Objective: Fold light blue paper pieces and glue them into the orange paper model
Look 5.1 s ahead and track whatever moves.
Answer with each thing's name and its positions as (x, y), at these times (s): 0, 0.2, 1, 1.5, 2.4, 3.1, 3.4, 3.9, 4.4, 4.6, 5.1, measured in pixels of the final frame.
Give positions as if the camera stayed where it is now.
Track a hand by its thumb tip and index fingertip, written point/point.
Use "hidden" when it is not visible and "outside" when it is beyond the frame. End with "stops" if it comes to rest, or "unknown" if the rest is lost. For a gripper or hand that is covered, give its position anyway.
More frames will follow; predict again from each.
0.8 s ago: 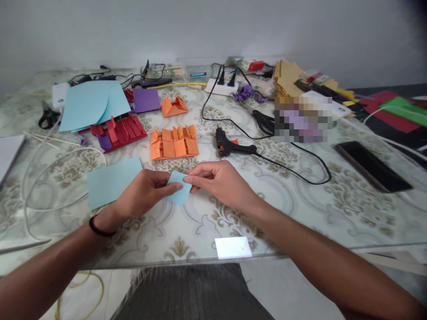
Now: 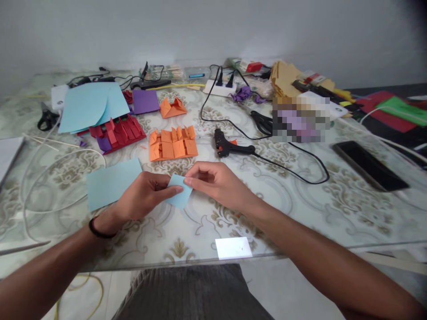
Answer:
small folded light blue paper: (179, 191) (180, 193) (182, 202) (181, 196) (177, 196) (182, 196) (179, 201) (181, 202) (184, 197) (184, 198) (182, 201)
left hand: (182, 187)/(154, 193) (184, 189)/(155, 193) (186, 197)/(167, 205) (184, 192)/(161, 198) (179, 183)/(177, 195) (182, 186)/(183, 188) (181, 195)/(181, 195) (184, 197)/(180, 195) (179, 190)/(174, 190) (177, 191)/(174, 191) (186, 194)/(187, 196)
right hand: (182, 183)/(188, 186) (183, 181)/(190, 187) (181, 187)/(184, 189) (183, 182)/(188, 186) (186, 188)/(189, 187) (184, 187)/(188, 188) (183, 193)/(185, 193) (185, 196)/(186, 194) (192, 193)/(194, 192) (193, 195)/(193, 193) (187, 193)/(190, 193)

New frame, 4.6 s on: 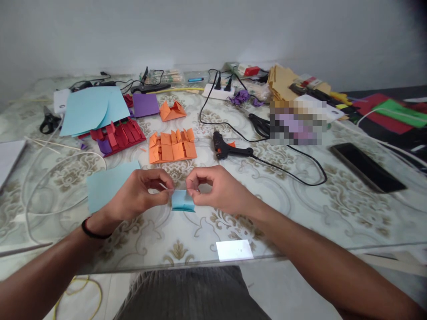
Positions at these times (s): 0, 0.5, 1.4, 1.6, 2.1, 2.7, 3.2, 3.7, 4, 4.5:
small folded light blue paper: (183, 200) (181, 202) (185, 196) (183, 200) (180, 199) (180, 194) (177, 200) (178, 185) (184, 202) (178, 201)
left hand: (175, 193)/(173, 193) (185, 196)/(186, 198) (182, 195)/(177, 202) (180, 191)/(180, 196) (172, 188)/(172, 193) (180, 186)/(179, 189) (179, 193)/(178, 199) (174, 178)/(169, 186) (183, 192)/(183, 198) (176, 190)/(173, 201)
right hand: (191, 197)/(191, 195) (186, 194)/(188, 194) (182, 189)/(186, 190) (183, 193)/(185, 195) (187, 188)/(190, 192) (182, 183)/(185, 186) (189, 196)/(189, 195) (190, 180)/(191, 181) (186, 192)/(188, 192) (194, 196)/(195, 194)

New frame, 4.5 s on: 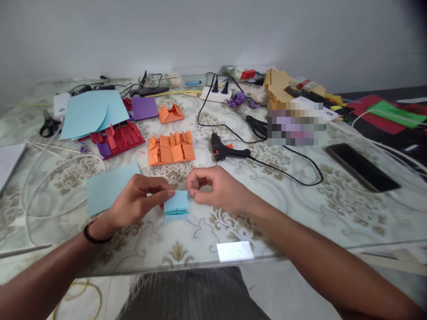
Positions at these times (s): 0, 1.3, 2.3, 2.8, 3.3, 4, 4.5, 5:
small folded light blue paper: (177, 203) (184, 196) (183, 202) (183, 203) (182, 203) (183, 197) (178, 186) (175, 187)
left hand: (175, 192)/(172, 203) (171, 181)/(174, 185) (177, 194)/(178, 196) (174, 199)/(174, 201) (171, 197)/(171, 199) (177, 189)/(174, 197) (172, 174)/(178, 181) (177, 187)/(178, 176)
right hand: (193, 197)/(193, 195) (187, 187)/(190, 187) (181, 197)/(183, 197) (188, 203)/(191, 201) (190, 201)/(192, 199) (188, 179)/(190, 190) (184, 183)/(187, 183) (188, 190)/(180, 196)

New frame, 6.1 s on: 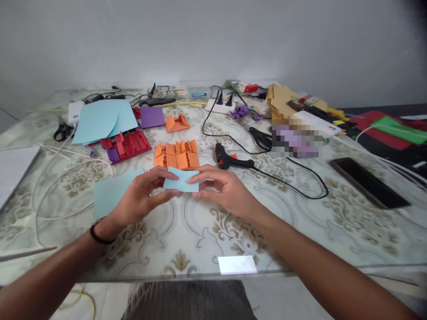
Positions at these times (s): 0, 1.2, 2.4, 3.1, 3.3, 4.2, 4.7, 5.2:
small folded light blue paper: (181, 180) (184, 185) (186, 182) (186, 187) (188, 190) (181, 198) (183, 205) (183, 201)
left hand: (177, 191)/(178, 181) (181, 195)/(179, 182) (174, 193)/(179, 182) (172, 192)/(177, 181) (175, 195)/(179, 183) (182, 197)/(179, 198) (186, 210)/(185, 195) (180, 207)/(181, 183)
right hand: (191, 196)/(187, 185) (189, 198)/(186, 182) (194, 196)/(196, 183) (200, 209)/(194, 189) (198, 208)/(193, 193) (190, 215)/(184, 205) (190, 230)/(180, 219) (194, 226)/(186, 214)

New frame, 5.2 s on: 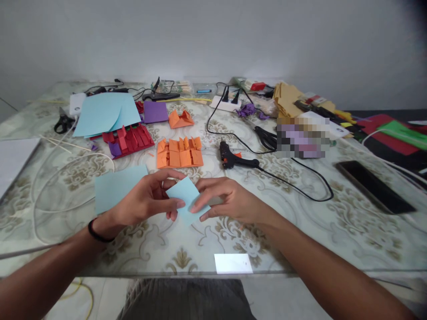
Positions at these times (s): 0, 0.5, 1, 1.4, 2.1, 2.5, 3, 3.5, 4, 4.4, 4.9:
small folded light blue paper: (187, 198) (185, 196) (188, 191) (187, 188) (186, 195) (188, 198) (191, 197) (187, 195) (188, 201) (185, 196) (184, 199)
left hand: (184, 205)/(185, 180) (187, 203)/(188, 176) (187, 198)/(188, 197) (189, 201)/(187, 199) (189, 203)/(189, 188) (192, 206)/(186, 213) (191, 199)/(191, 214) (191, 202)/(189, 213) (193, 209)/(190, 221) (189, 203)/(185, 216) (188, 192)/(184, 200)
right hand: (198, 224)/(190, 212) (194, 206)/(193, 206) (193, 202)/(202, 188) (194, 192)/(194, 183) (187, 195)/(195, 198) (190, 194)/(194, 200) (190, 192)/(197, 199) (190, 192)/(197, 198) (192, 191)/(202, 203) (189, 200)/(193, 206) (189, 202)/(197, 211)

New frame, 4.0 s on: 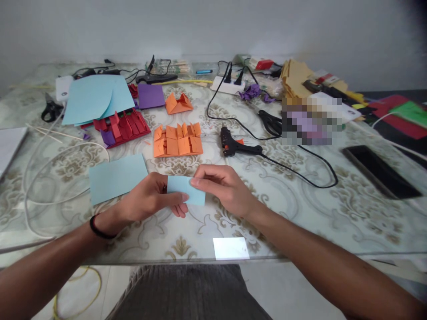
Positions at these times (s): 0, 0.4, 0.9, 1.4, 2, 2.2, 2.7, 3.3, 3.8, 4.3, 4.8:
left hand: (191, 198)/(188, 211) (187, 192)/(183, 206) (185, 181)/(182, 189) (184, 186)/(173, 194) (185, 185)/(179, 192) (188, 185)/(185, 188) (186, 192)/(187, 191) (187, 193)/(187, 191) (180, 187)/(176, 187) (182, 181)/(180, 184) (180, 179)/(174, 184)
right hand: (190, 180)/(201, 192) (186, 189)/(191, 195) (186, 192)/(195, 200) (191, 189)/(203, 193) (191, 183)/(196, 188) (191, 185)/(194, 189) (192, 192)/(193, 192) (190, 191)/(192, 192) (195, 185)/(200, 187) (187, 186)/(195, 186) (194, 180)/(198, 184)

